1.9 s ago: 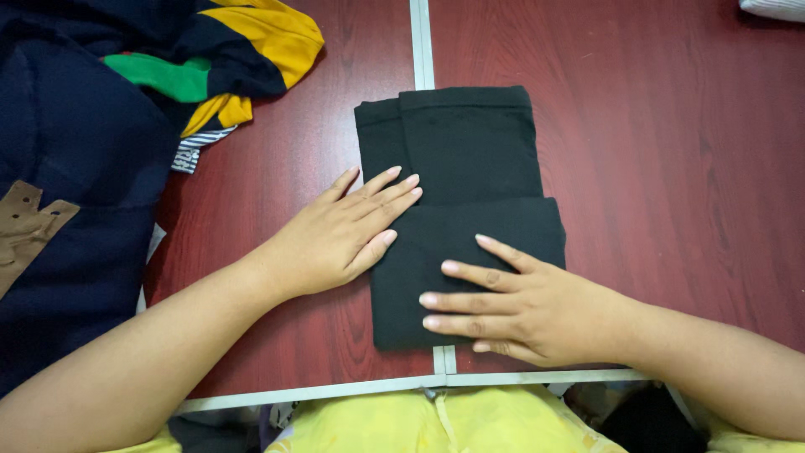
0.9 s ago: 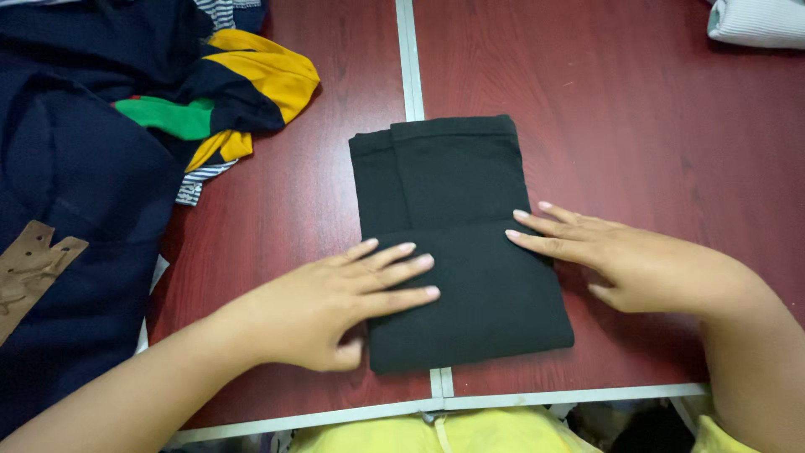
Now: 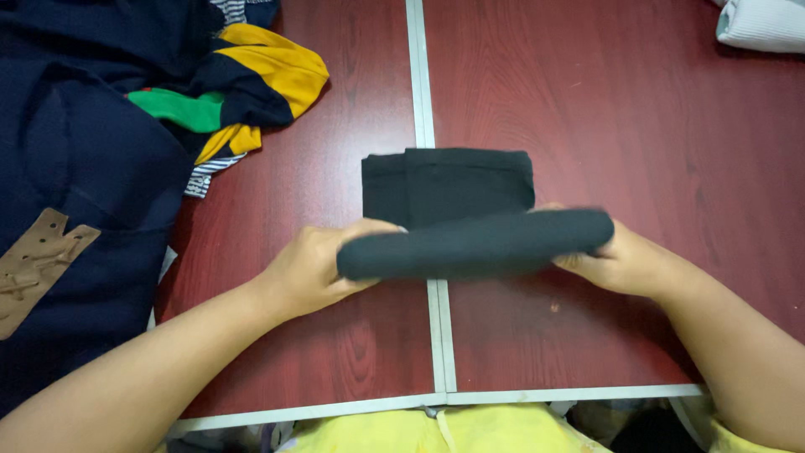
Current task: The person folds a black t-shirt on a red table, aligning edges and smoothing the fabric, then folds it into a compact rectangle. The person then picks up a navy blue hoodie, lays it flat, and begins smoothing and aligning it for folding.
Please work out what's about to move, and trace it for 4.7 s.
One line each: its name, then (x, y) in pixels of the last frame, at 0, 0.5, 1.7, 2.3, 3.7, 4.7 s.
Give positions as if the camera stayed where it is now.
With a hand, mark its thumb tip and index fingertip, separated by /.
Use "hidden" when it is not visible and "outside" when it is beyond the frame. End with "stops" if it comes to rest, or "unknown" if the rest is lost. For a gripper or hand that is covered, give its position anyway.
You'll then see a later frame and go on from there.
black t-shirt: (463, 224) (446, 212) (446, 220) (450, 220) (456, 237) (454, 233)
left hand: (379, 276)/(394, 235) (383, 218)/(377, 197) (442, 234)/(438, 160) (440, 229)/(419, 148) (460, 259)/(486, 201) (464, 290)/(508, 254)
right hand: (545, 263)/(519, 226) (532, 216)/(527, 226) (450, 241)/(459, 159) (485, 181)/(494, 131) (531, 206)/(542, 225) (541, 248)/(537, 237)

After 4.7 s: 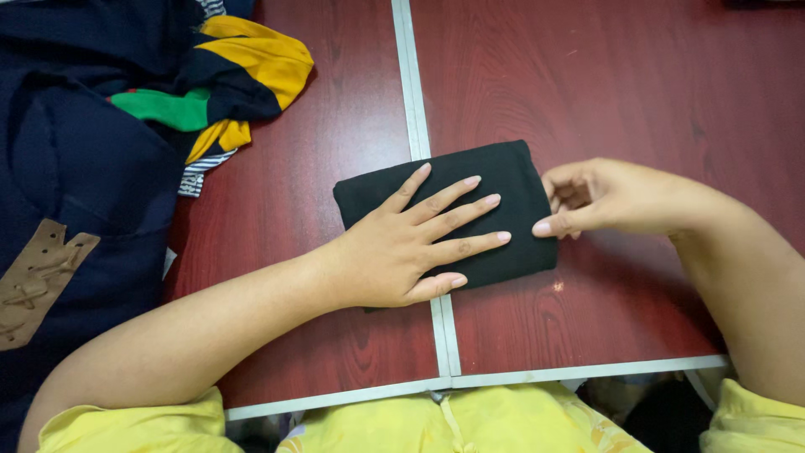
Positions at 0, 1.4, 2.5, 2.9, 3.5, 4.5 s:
black t-shirt: (447, 223) (441, 231) (426, 238) stops
left hand: (461, 281)/(503, 241) (446, 288)/(480, 261) (462, 288)/(499, 232) (459, 291)/(497, 240) (458, 292)/(480, 235) (458, 300)/(492, 234)
right hand: (541, 233)/(536, 220) (511, 219)/(521, 240) (540, 215)/(537, 196) (537, 230)/(537, 217) (509, 288)/(502, 271) (529, 293)/(520, 291)

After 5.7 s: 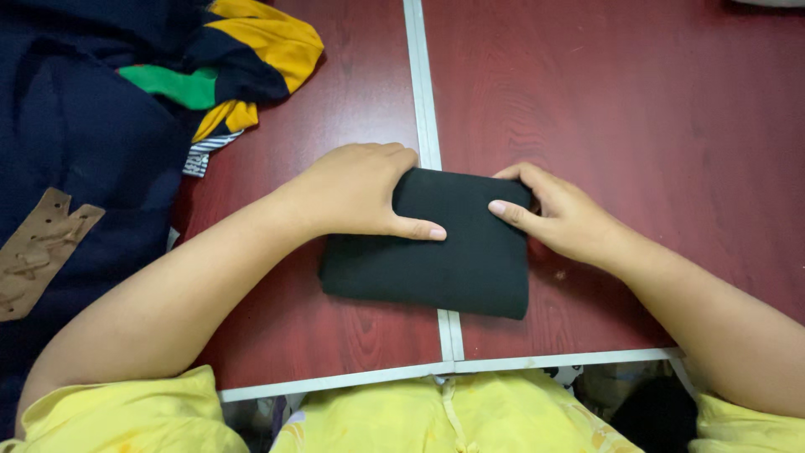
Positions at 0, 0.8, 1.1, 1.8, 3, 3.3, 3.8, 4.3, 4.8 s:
black t-shirt: (428, 240) (436, 270) (456, 213) (432, 204) (424, 209) (424, 204) (426, 205) (445, 141) (486, 30)
left hand: (438, 242)/(403, 179) (436, 282)/(421, 213) (456, 200)/(458, 127) (448, 279)/(491, 204) (370, 152)/(365, 115) (420, 253)/(427, 167) (366, 272)/(431, 197) (365, 191)/(394, 129) (372, 248)/(391, 204)
right hand: (494, 207)/(494, 187) (494, 255)/(487, 204) (504, 189)/(507, 176) (484, 215)/(490, 138) (495, 170)/(485, 139) (443, 246)/(444, 153) (461, 280)/(449, 196) (498, 195)/(514, 119) (488, 141)/(499, 77)

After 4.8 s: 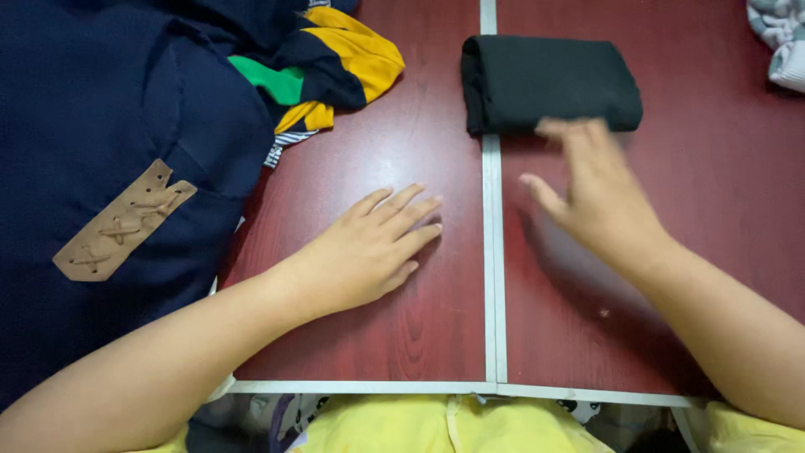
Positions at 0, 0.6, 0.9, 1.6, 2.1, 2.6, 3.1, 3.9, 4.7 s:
black t-shirt: (550, 84) outside outside (583, 4) stops
navy blue hoodie: (126, 170) (126, 170) (126, 170) (93, 219) (133, 237) (180, 229) (231, 256) (324, 259) (375, 255)
left hand: (408, 267)/(433, 228) (412, 263)/(437, 222) (410, 267)/(435, 226) (89, 101)/(46, 75) (416, 231)/(426, 215) (447, 199)/(429, 184) (333, 253)/(328, 236) (437, 327)/(421, 267) (463, 278)/(477, 231)
right hand: (529, 182)/(546, 125) (571, 21)/outside (580, 11)/outside (435, 289)/(410, 238) (449, 272)/(443, 204) (510, 204)/(522, 185) (514, 195)/(530, 184) (646, 136)/(641, 133) (536, 251)/(532, 219)

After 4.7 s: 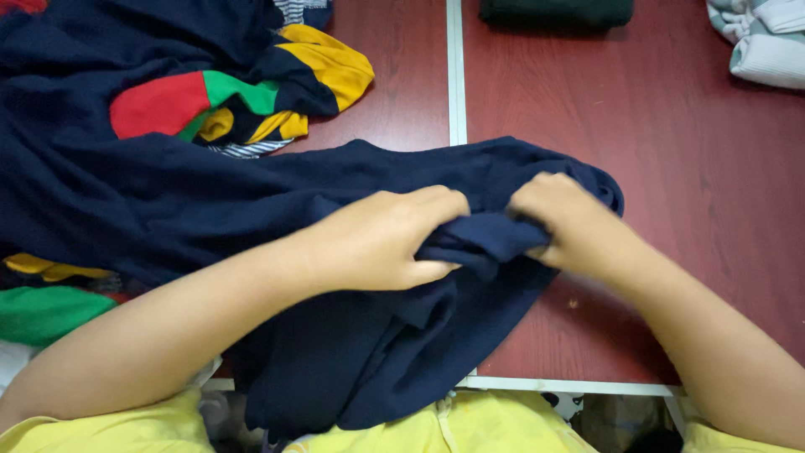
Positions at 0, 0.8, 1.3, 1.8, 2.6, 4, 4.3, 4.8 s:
navy blue hoodie: (365, 258) (400, 263) (435, 219) (470, 238) (444, 257) (460, 264) (484, 272) (482, 225)
left hand: (445, 271)/(457, 227) (341, 236)/(335, 228) (393, 72)/(396, 42) (452, 264)/(481, 232) (323, 175)/(284, 182) (354, 181)/(357, 149) (365, 249)/(360, 212) (259, 124)/(273, 120)
right hand: (518, 248)/(512, 217) (619, 202)/(606, 233) (495, 354)/(513, 338) (539, 185)/(561, 140) (527, 188)/(534, 152) (564, 193)/(555, 170) (579, 185)/(589, 168) (587, 176)/(561, 143)

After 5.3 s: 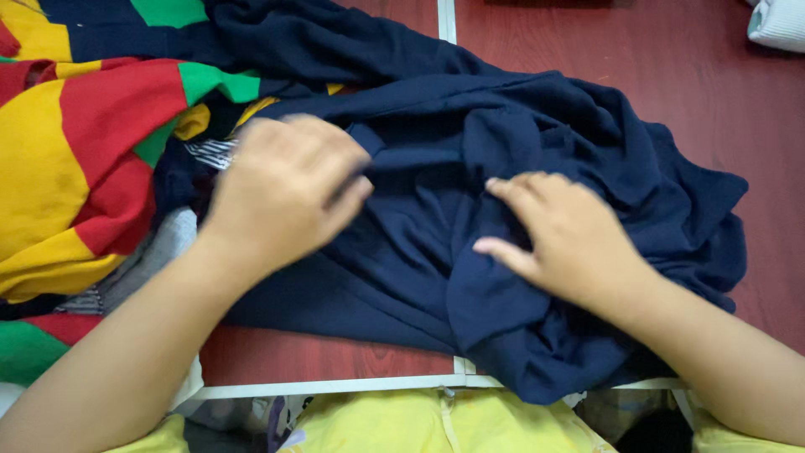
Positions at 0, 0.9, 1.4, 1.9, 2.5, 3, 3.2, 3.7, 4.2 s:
navy blue hoodie: (472, 226) (459, 253) (458, 252) (436, 263) (438, 273) (449, 275) (452, 277) (451, 282) (453, 259)
left hand: (361, 190)/(351, 160) (344, 323)/(337, 309) (358, 204)/(363, 187) (297, 218)/(285, 211) (371, 218)/(395, 181) (370, 224)/(402, 186) (378, 235)/(410, 203) (375, 240)/(410, 213) (383, 220)/(397, 176)
right hand: (486, 243)/(497, 189) (601, 146)/(630, 109) (590, 182)/(592, 164) (552, 249)/(546, 239) (529, 185)/(541, 165) (641, 206)/(645, 204) (599, 165)/(620, 156) (550, 178)/(569, 157) (612, 123)/(635, 99)

